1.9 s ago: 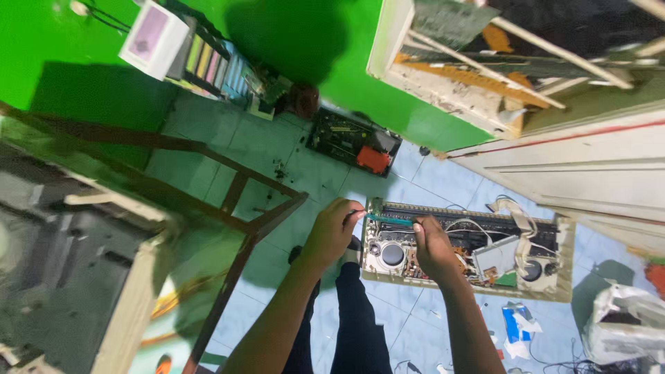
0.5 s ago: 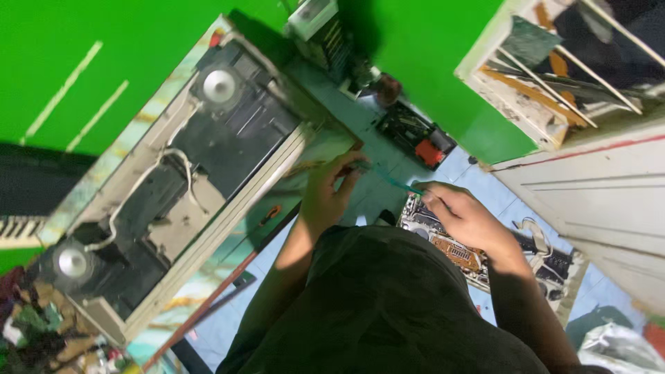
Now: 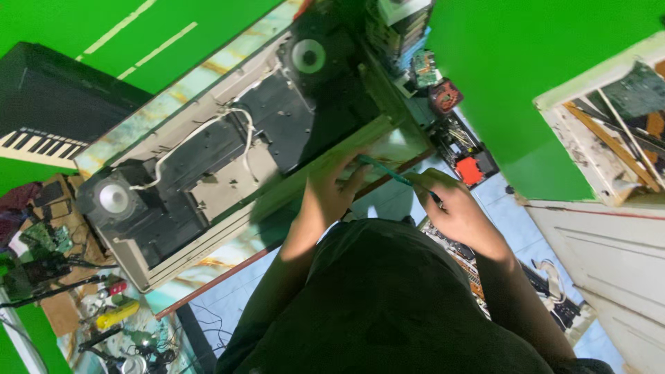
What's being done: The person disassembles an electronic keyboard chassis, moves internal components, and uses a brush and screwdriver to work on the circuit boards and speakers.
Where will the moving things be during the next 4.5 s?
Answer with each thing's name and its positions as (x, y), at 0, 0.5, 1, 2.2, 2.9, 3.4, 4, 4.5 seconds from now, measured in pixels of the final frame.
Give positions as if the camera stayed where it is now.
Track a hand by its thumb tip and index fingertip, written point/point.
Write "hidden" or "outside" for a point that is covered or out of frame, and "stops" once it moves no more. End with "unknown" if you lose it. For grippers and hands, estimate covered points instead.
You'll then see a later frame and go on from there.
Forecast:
teal toothbrush: (395, 175) (330, 161) (324, 140) (337, 67) (330, 78) (322, 79) (319, 80) (310, 63)
left hand: (367, 169)/(364, 150) (298, 157)/(293, 141) (292, 142)/(287, 127) (321, 117)/(303, 84) (320, 117)/(301, 87) (313, 122)/(292, 93) (321, 124)/(290, 102) (318, 120)/(285, 98)
right hand: (425, 194)/(411, 178) (355, 176)/(352, 170) (354, 152)/(344, 138) (359, 75)/(344, 69) (364, 77)/(344, 72) (355, 78)/(332, 72) (350, 77)/(326, 73) (341, 65)/(320, 65)

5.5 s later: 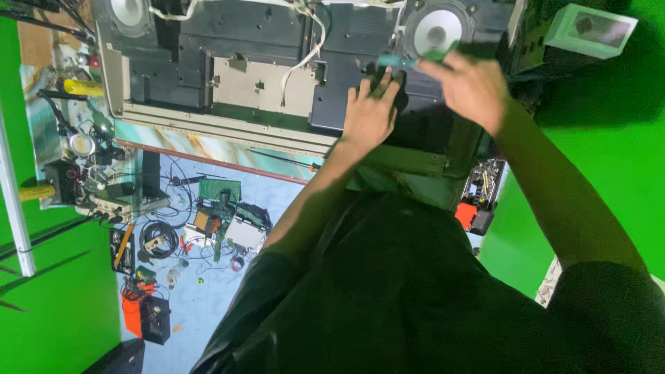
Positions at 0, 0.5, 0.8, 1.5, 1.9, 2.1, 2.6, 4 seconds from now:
teal toothbrush: (407, 62) (407, 44) (414, 25) (430, 20) (442, 1) (422, 24) (440, 6) (488, 2)
left hand: (390, 111)/(395, 80) (391, 104)/(396, 70) (391, 103)/(396, 72) (402, 55)/(393, 28) (401, 53)/(396, 26) (401, 54)/(396, 27) (403, 47)/(397, 20) (431, 12)/outside
right hand: (445, 80)/(424, 68) (444, 54)/(427, 42) (445, 46)/(429, 30) (461, 52)/(441, 23) (454, 50)/(434, 29) (456, 47)/(439, 23) (454, 49)/(447, 18) (499, 45)/(498, 10)

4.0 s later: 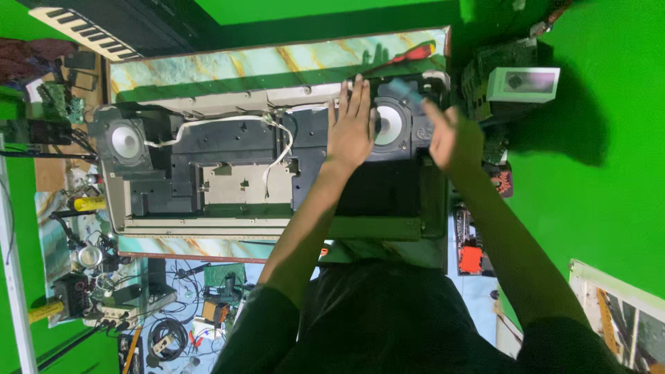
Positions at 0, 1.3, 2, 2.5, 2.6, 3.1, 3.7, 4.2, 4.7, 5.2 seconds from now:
teal toothbrush: (417, 98) (433, 96) (424, 116) (436, 119) (433, 115) (419, 124) (427, 122) (429, 118) (416, 106) (410, 92)
left hand: (374, 111)/(365, 80) (384, 110)/(376, 81) (387, 110)/(378, 79) (386, 113)/(378, 77) (385, 114)/(378, 78) (386, 117)/(378, 78) (387, 120)/(377, 80) (386, 120)/(376, 80) (383, 116)/(376, 76) (359, 123)/(352, 95)
right hand: (437, 126)/(426, 102) (444, 127)/(434, 111) (452, 136)/(443, 120) (446, 152)/(438, 128) (451, 151)/(446, 126) (443, 149)/(448, 133) (444, 153)/(440, 129) (447, 150)/(450, 124) (438, 134)/(427, 110) (431, 124)/(416, 100)

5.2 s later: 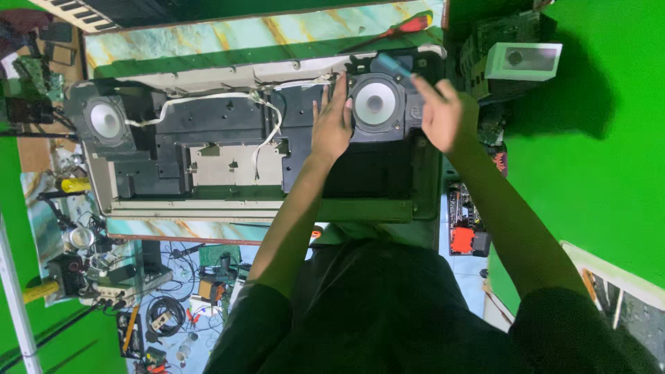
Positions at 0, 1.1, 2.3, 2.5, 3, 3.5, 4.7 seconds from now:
teal toothbrush: (403, 72) (420, 120) (435, 120) (433, 115) (431, 120) (433, 116) (420, 95)
left hand: (350, 104)/(343, 74) (347, 107)/(343, 77) (393, 116)/(395, 82) (392, 115)/(393, 82) (390, 119)/(392, 86) (392, 116)/(394, 83) (393, 117)/(387, 77)
right hand: (425, 106)/(409, 80) (443, 150)/(435, 127) (470, 124)/(451, 112) (467, 124)/(449, 114) (464, 122)/(449, 118) (471, 121)/(455, 111) (428, 135)/(425, 104)

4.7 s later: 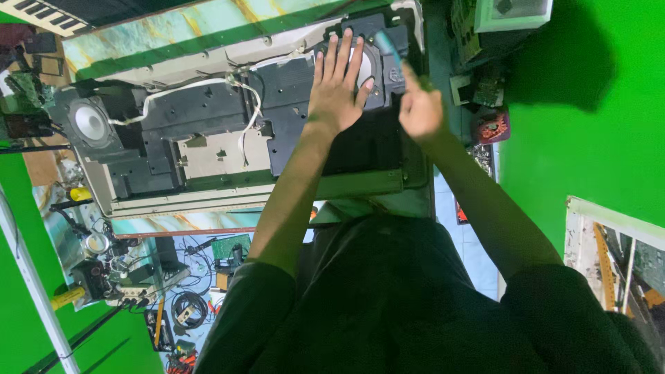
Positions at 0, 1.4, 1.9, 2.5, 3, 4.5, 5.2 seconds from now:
teal toothbrush: (395, 55) (379, 38) (367, 54) (385, 109) (383, 112) (422, 70) (409, 121)
left hand: (369, 82)/(358, 40) (365, 109)/(314, 53) (362, 118)/(315, 53) (356, 119)/(315, 53) (339, 121)/(316, 54) (327, 102)/(318, 55) (338, 113)/(316, 54)
right hand: (409, 98)/(402, 64) (394, 80)/(381, 45) (383, 90)/(365, 60) (418, 127)/(399, 106) (411, 134)/(392, 115) (444, 99)/(432, 80) (429, 140)/(416, 124)

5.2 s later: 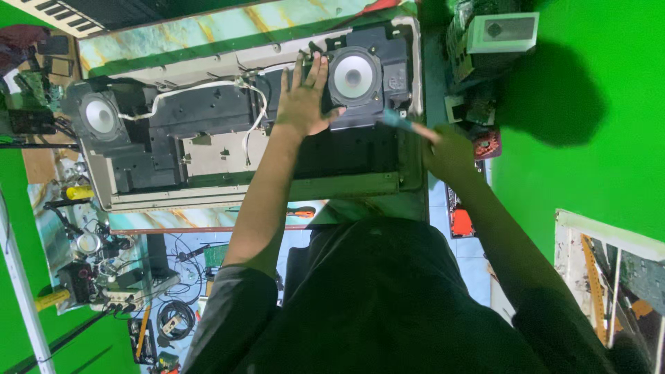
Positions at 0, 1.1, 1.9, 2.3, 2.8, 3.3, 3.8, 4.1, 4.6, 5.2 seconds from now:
teal toothbrush: (407, 125) (425, 69) (413, 67) (361, 63) (361, 41) (331, 82) (337, 110) (345, 128) (366, 138) (396, 119)
left hand: (341, 114)/(323, 58) (342, 114)/(322, 59) (342, 115)/(323, 59) (344, 115)/(323, 59) (343, 113)/(320, 63) (339, 112)/(306, 86) (327, 145)/(296, 103) (316, 140)/(306, 99) (319, 140)/(322, 93) (327, 149)/(324, 98)
right hand: (425, 143)/(414, 128) (431, 106)/(430, 80) (419, 102)/(419, 76) (384, 94)/(381, 62) (375, 79)/(364, 43) (360, 95)/(336, 73) (365, 118)/(338, 109) (374, 139)/(348, 122) (396, 149)/(372, 134) (417, 124)/(409, 114)

